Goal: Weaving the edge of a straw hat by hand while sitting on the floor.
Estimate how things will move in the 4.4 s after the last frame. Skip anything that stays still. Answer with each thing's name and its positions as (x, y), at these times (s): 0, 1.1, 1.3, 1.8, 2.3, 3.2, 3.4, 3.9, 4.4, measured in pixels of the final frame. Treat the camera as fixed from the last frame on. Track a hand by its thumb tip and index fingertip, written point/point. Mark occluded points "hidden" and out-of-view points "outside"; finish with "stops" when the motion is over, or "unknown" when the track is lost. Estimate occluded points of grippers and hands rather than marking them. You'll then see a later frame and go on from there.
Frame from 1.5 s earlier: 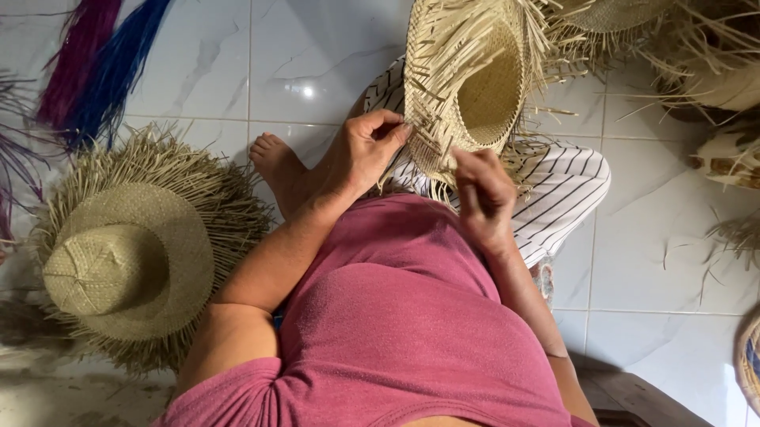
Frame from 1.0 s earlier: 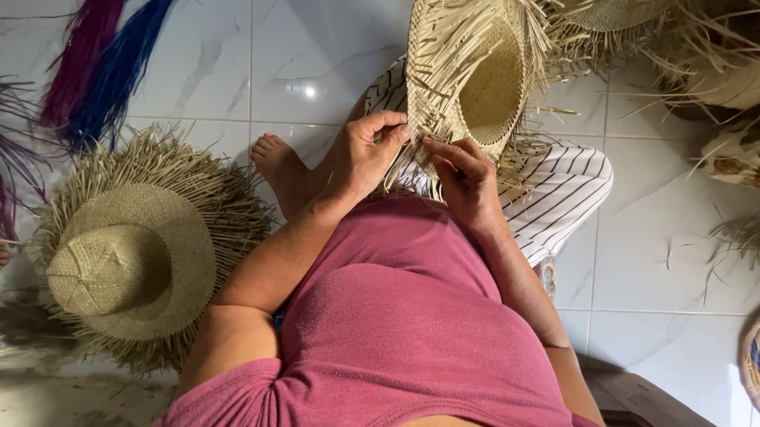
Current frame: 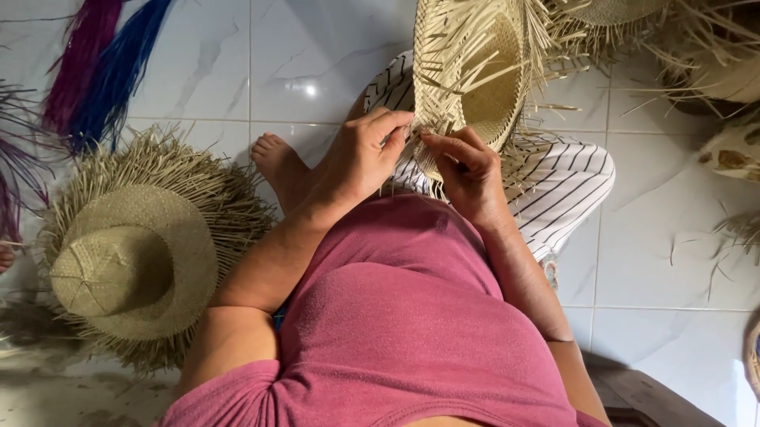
left hand: (402, 129)/(417, 120) (413, 133)/(418, 130) (410, 136)/(410, 129) (411, 131)/(409, 123) (410, 130)/(408, 125) (413, 127)/(409, 126) (418, 128)/(409, 126) (410, 127)/(409, 123) (409, 127)/(407, 125)

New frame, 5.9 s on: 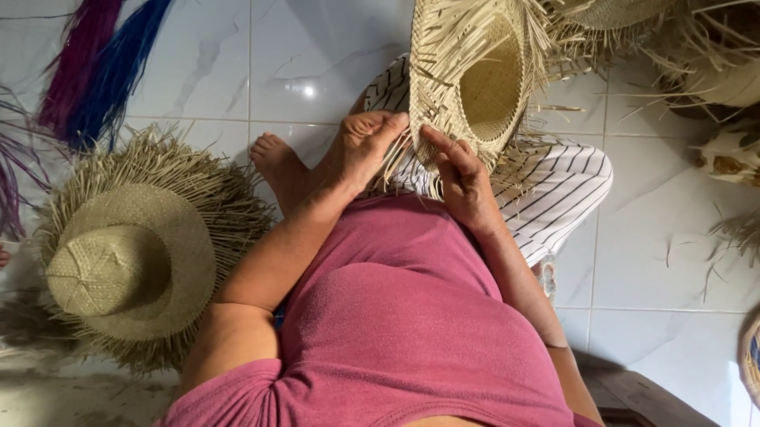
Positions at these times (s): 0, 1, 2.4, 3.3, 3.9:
left hand: (403, 122)/(404, 135) (406, 129)/(403, 127) (417, 135)/(414, 127) (403, 136)/(420, 127) (402, 118)/(417, 101)
right hand: (441, 159)/(427, 131) (443, 160)/(430, 141) (433, 153)/(430, 148) (435, 152)/(433, 153) (434, 150)/(437, 147)

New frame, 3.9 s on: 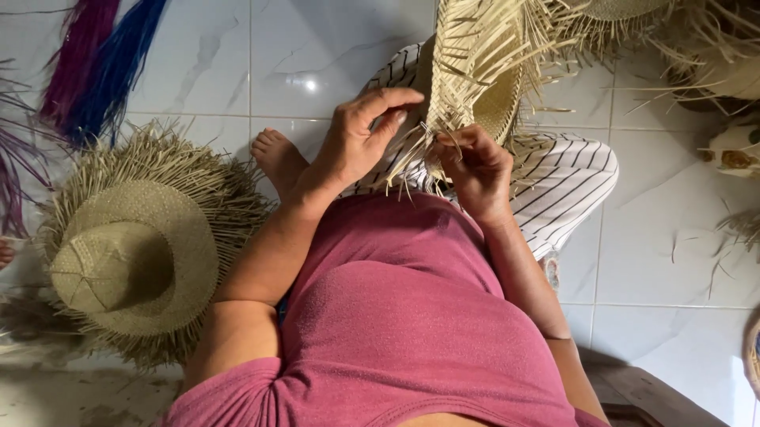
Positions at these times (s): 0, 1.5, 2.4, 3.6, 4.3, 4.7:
left hand: (401, 113)/(417, 95) (415, 131)/(419, 120) (416, 131)/(412, 115) (426, 124)/(422, 128) (401, 117)/(403, 123) (411, 127)/(411, 116)
right hand: (434, 146)/(437, 142) (436, 151)/(440, 146) (433, 152)/(438, 147) (429, 143)/(427, 133) (437, 156)/(424, 128) (435, 156)/(421, 127)

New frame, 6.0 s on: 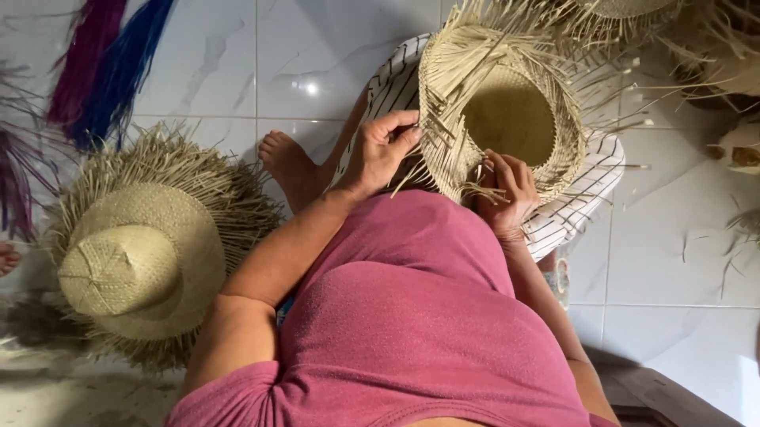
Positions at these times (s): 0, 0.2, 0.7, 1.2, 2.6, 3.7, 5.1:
unfinished straw hat with partly woven rim: (501, 116) (506, 104) (510, 115) (521, 120) (529, 120) (529, 120) (525, 113)
left hand: (409, 137)/(414, 125) (411, 138)/(417, 124) (397, 136)/(405, 109) (427, 132)/(423, 123) (442, 118)/(442, 128) (438, 118)/(436, 115) (439, 124)/(437, 115)
right hand: (460, 163)/(465, 161) (461, 163)/(465, 161) (459, 181)/(465, 176) (471, 178)/(474, 173) (477, 176)/(479, 171) stops

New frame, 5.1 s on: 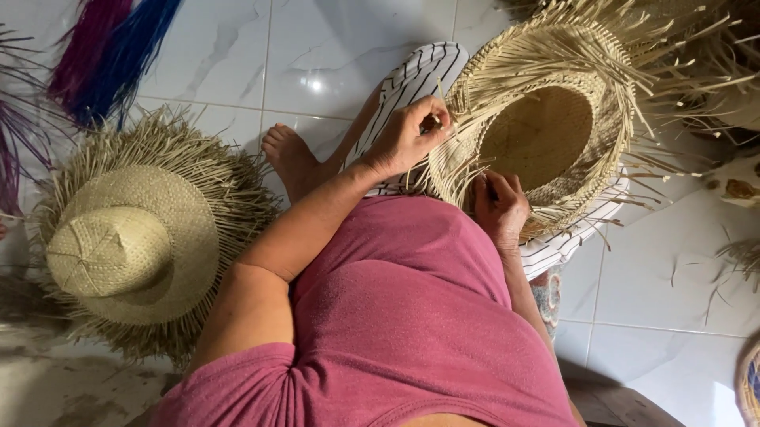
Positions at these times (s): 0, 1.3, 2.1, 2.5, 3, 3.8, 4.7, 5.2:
unfinished straw hat with partly woven rim: (532, 126) (533, 128) (529, 126) (530, 126) (530, 129) (522, 141) (530, 142) (537, 143)
left hand: (449, 131)/(447, 121) (449, 106)/(447, 98) (452, 84)/(431, 116) (445, 125)/(440, 121) (467, 67)/(445, 99) (440, 122)/(435, 152) (433, 147)/(433, 136) (441, 152)/(444, 140)
right hand: (479, 179)/(481, 174) (477, 179)/(480, 174) (475, 180)/(479, 173) (475, 181)/(480, 174) (479, 193)/(478, 173) (485, 199)/(479, 201) (452, 183)/(449, 164) (452, 183)/(450, 164)

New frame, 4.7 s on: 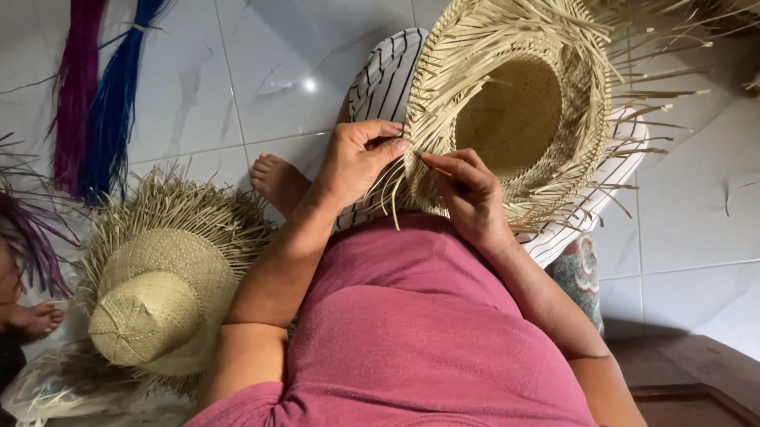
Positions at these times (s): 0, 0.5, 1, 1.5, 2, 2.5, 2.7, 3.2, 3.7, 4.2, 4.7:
left hand: (407, 145)/(405, 133) (411, 151)/(413, 137) (420, 149)/(420, 141) (405, 155)/(420, 145) (406, 158)/(419, 149) (418, 152)/(427, 146) (420, 157)/(427, 157) (392, 135)/(402, 124) (400, 147)/(406, 148) (405, 160)/(412, 158) (397, 155)/(395, 153)
right hand: (435, 176)/(425, 159) (435, 176)/(426, 158) (435, 175)/(428, 158) (435, 175)/(427, 162) (435, 173)/(430, 166) (443, 167)/(435, 157) (450, 165)/(438, 164) (426, 171)/(424, 165) (429, 172)/(428, 166) (425, 166)/(427, 160) (425, 165)/(427, 159)

